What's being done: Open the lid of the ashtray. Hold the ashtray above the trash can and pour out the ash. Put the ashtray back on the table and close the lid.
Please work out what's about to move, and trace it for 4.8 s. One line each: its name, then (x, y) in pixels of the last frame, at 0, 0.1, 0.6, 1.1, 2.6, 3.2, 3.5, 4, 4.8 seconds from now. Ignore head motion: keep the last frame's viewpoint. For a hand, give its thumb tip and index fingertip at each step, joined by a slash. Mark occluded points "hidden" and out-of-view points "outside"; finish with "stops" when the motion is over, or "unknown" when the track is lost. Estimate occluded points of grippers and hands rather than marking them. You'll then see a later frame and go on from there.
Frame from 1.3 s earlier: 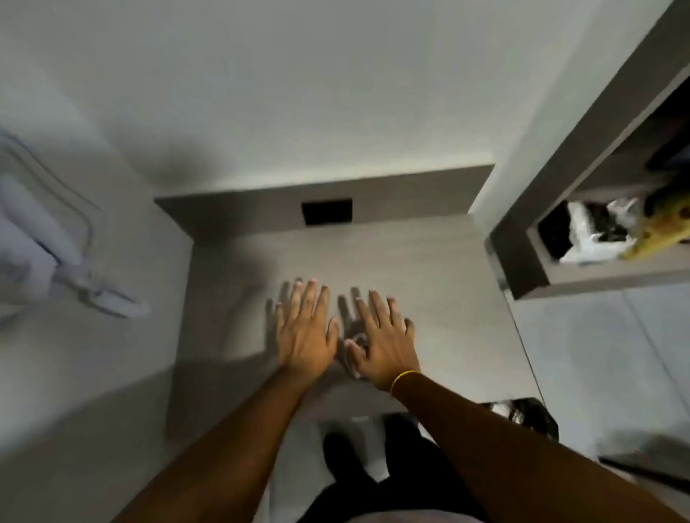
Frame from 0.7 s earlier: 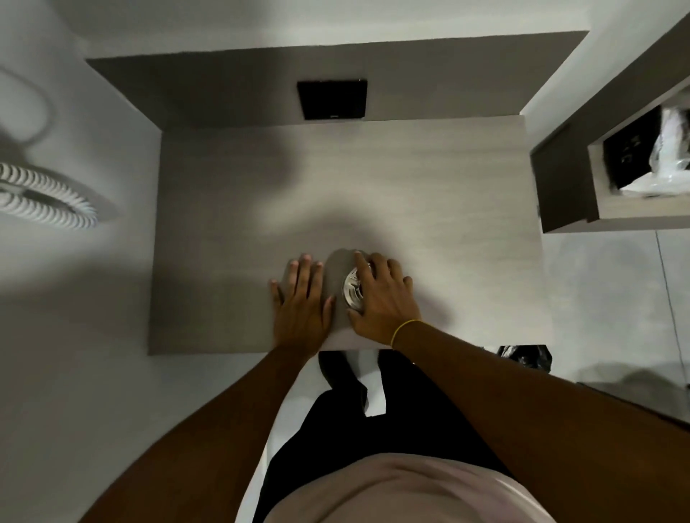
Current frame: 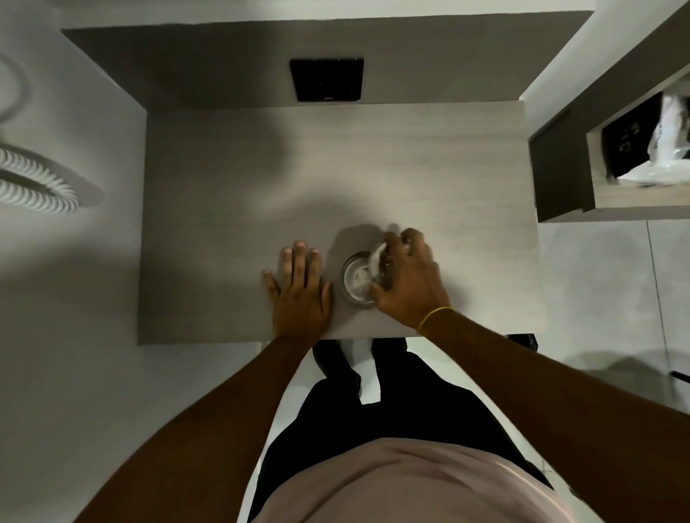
round metal ashtray lid with center hole: (391, 265) (419, 263) (435, 262) (438, 269) stops
round metal ashtray bowl: (365, 279) (365, 279) (365, 279) (369, 275) (522, 348) (509, 344) (507, 347) (521, 346) (521, 238)
left hand: (326, 283)/(309, 252) (326, 282)/(310, 251) (325, 283)/(308, 251) (329, 274)/(314, 240) (469, 361)/(490, 344) (459, 358)/(481, 342) (456, 361)/(484, 345) (469, 368)/(500, 352) (500, 245)/(510, 202)
right hand: (369, 288)/(386, 240) (395, 282)/(418, 234) (413, 275)/(440, 239) (393, 275)/(389, 250) (526, 353)/(536, 325) (518, 346)/(514, 321) (516, 346)/(513, 326) (527, 353)/(542, 340) (564, 264)/(555, 242)

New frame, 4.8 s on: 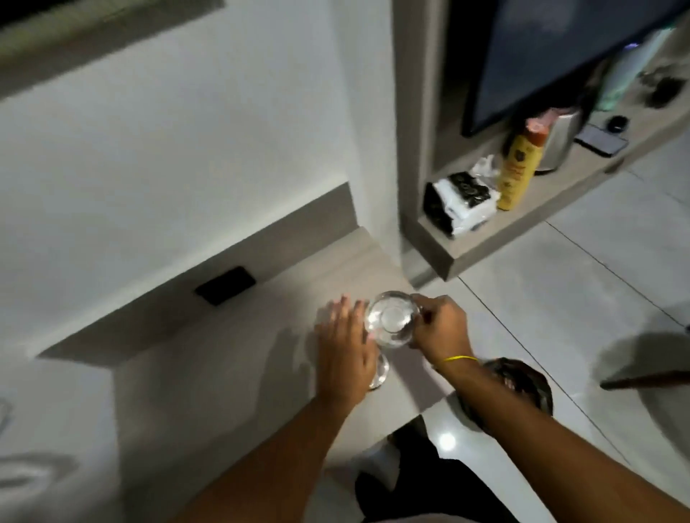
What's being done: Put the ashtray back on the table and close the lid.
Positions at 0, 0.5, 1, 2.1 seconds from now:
round metal ashtray lid with center hole: (373, 369) (373, 369) (369, 361) (317, 410)
round metal ashtray bowl: (392, 319) (322, 416) stops
left hand: (369, 336)/(360, 304) (294, 446)/(271, 416) (301, 439)/(277, 415) (302, 437)/(275, 414)
right hand: (418, 325)/(405, 313) (335, 404)/(324, 394) (341, 383)/(342, 375) (308, 445)/(295, 402)

